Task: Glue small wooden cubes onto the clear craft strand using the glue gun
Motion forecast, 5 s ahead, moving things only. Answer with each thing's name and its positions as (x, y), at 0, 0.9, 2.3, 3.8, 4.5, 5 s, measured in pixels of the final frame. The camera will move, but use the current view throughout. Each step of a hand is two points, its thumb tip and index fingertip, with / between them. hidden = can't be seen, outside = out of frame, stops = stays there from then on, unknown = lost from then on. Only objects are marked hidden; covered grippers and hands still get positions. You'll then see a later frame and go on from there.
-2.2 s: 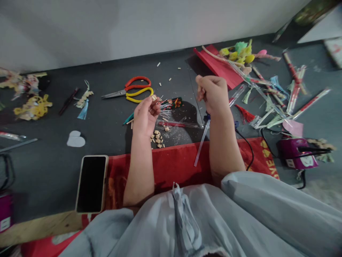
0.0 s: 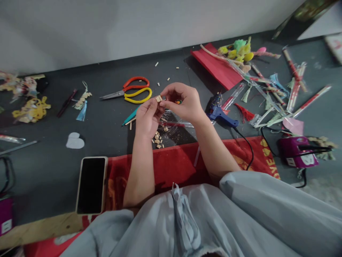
clear craft strand with wooden cubes: (159, 99) (162, 99) (120, 98) (124, 97) stops
left hand: (156, 100)/(160, 100) (161, 103)/(160, 99) (114, 99)/(117, 97) (121, 95)/(124, 97) stops
right hand: (160, 103)/(161, 97) (161, 102)/(164, 101) (150, 129)/(147, 133) (155, 139)/(152, 138) (155, 138)/(154, 137) (156, 136)/(155, 135)

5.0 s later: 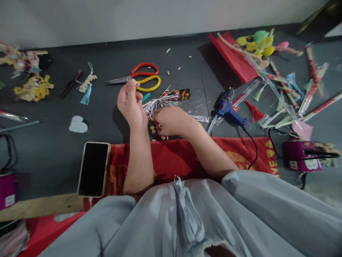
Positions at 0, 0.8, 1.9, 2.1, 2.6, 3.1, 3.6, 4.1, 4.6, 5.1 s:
clear craft strand with wooden cubes: (134, 81) (148, 81) (165, 85) (165, 86) (163, 87) (168, 87) (165, 85) stops
small wooden cube: hidden (174, 91) (169, 86) stops
left hand: (129, 79)/(134, 81) (150, 80)/(146, 83) (167, 91)/(165, 82) (167, 92)/(165, 82) (162, 89)/(164, 82) (167, 91)/(170, 84) (167, 90)/(164, 77) (167, 93)/(168, 81) (166, 90)/(170, 80) (167, 91)/(167, 82)
right hand: (161, 126)/(160, 125) (173, 93)/(172, 91) (169, 89)/(168, 87) (168, 89)/(168, 86) (167, 88)/(171, 87) (168, 88)/(173, 82) (168, 90)/(175, 87) (170, 89)/(175, 88) (170, 89)/(173, 86) (173, 87)/(165, 85)

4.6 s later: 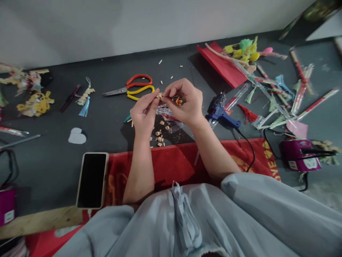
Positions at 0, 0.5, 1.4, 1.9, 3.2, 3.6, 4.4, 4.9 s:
clear craft strand with wooden cubes: (160, 96) (159, 94) (158, 97) (160, 97) (162, 98) (162, 99) (164, 102) (168, 103)
left hand: (158, 101)/(161, 92) (159, 101)/(159, 93) (159, 101)/(157, 94) (162, 101)/(159, 95) (164, 101)/(163, 97) (164, 102)/(164, 97) (164, 104)/(164, 101) (168, 105)/(169, 102)
right hand: (162, 100)/(165, 96) (165, 98)/(157, 95) (161, 98)/(163, 99) (164, 98)/(162, 99) (163, 99)/(164, 99) (166, 101)/(163, 100) (168, 112)/(171, 112) (219, 113)/(220, 105)

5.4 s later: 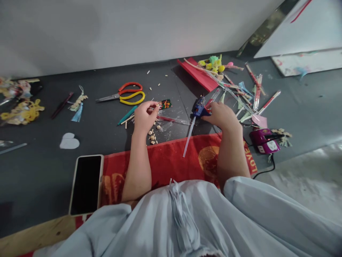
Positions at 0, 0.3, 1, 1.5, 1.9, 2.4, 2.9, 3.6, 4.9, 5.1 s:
clear craft strand with wooden cubes: (158, 105) (158, 105) (159, 105) (159, 106) (158, 105) (145, 98) (144, 96) (145, 98) stops
blue hot glue gun: (199, 109) (199, 109) (199, 110) (199, 109) (195, 102) (188, 86) (178, 91) stops
left hand: (158, 107)/(159, 105) (158, 107)/(159, 105) (159, 107)/(159, 105) (158, 108)/(159, 106) (158, 108)/(159, 105) (143, 96)/(146, 93) (144, 100)/(142, 96) (146, 100)/(142, 96) stops
right hand: (203, 117)/(208, 109) (205, 117)/(211, 108) (213, 110)/(211, 115) (202, 117)/(204, 111) unknown

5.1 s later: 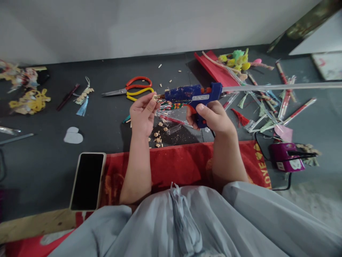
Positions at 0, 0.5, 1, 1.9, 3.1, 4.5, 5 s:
clear craft strand with wooden cubes: (156, 96) (155, 96) (155, 96) (157, 96) (155, 95) (153, 95) (163, 100)
blue hot glue gun: (196, 96) (197, 96) (196, 96) (197, 96) (210, 94) (205, 111) (205, 111)
left hand: (156, 99)/(152, 94) (157, 97)/(153, 94) (156, 98)/(154, 94) (158, 100)/(155, 95) (156, 98)/(154, 94) (151, 94)/(151, 92) (165, 103)/(161, 97)
right hand: (197, 105)/(191, 121) (197, 106)/(193, 121) (198, 106)/(194, 120) (198, 107)/(196, 120) (202, 108)/(204, 115) (168, 113)/(166, 114) (171, 100)/(172, 103)

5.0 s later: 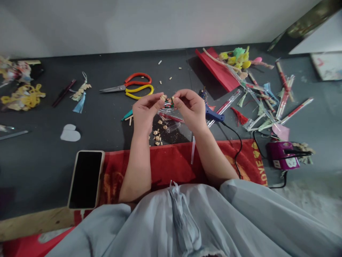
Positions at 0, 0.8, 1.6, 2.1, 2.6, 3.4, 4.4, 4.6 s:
clear craft strand with wooden cubes: (164, 97) (166, 101) (167, 102) (169, 102) stops
left hand: (165, 100)/(161, 94) (170, 106)/(166, 98) (170, 105)/(169, 99) (170, 105)/(173, 97) (172, 105)/(176, 99) (172, 102)/(169, 102) (172, 106)/(174, 103) (172, 105)/(174, 101)
right hand: (172, 97)/(172, 100) (170, 102)/(171, 103) (171, 102)/(172, 103) stops

